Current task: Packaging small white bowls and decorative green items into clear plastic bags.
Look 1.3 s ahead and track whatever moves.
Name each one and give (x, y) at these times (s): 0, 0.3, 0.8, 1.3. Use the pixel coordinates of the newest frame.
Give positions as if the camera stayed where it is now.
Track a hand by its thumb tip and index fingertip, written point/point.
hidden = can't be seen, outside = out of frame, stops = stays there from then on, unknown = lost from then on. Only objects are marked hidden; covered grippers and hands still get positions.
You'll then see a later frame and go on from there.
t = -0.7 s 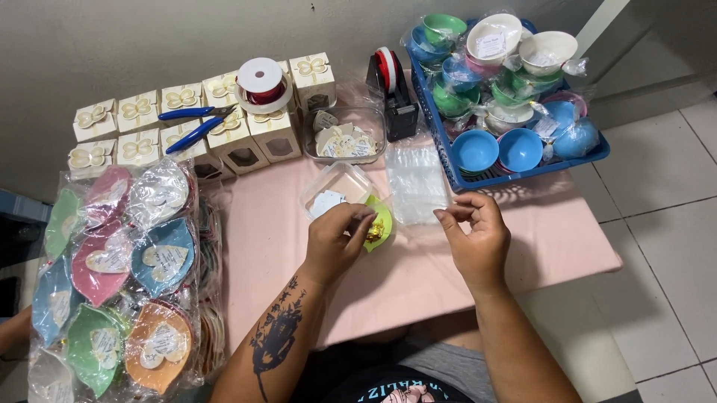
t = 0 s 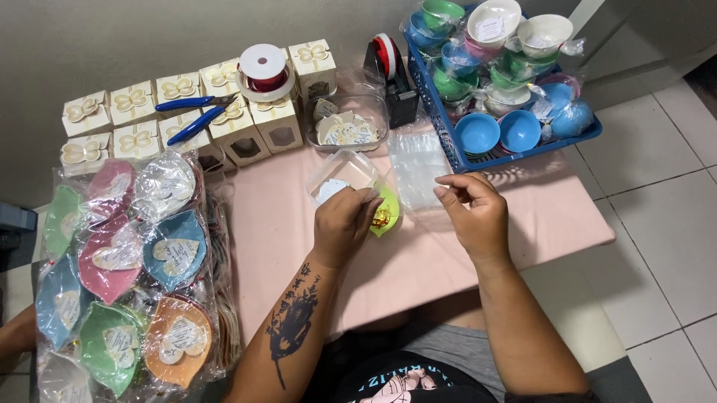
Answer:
clear plastic bag: (420, 172) (420, 171) (420, 177) (377, 209)
left hand: (377, 197)/(376, 194) (363, 187)/(364, 182) (346, 191)/(331, 169) (353, 193)/(372, 158)
right hand: (433, 188)/(438, 180) (452, 184)/(443, 179) (433, 206)/(423, 180) (370, 247)/(363, 209)

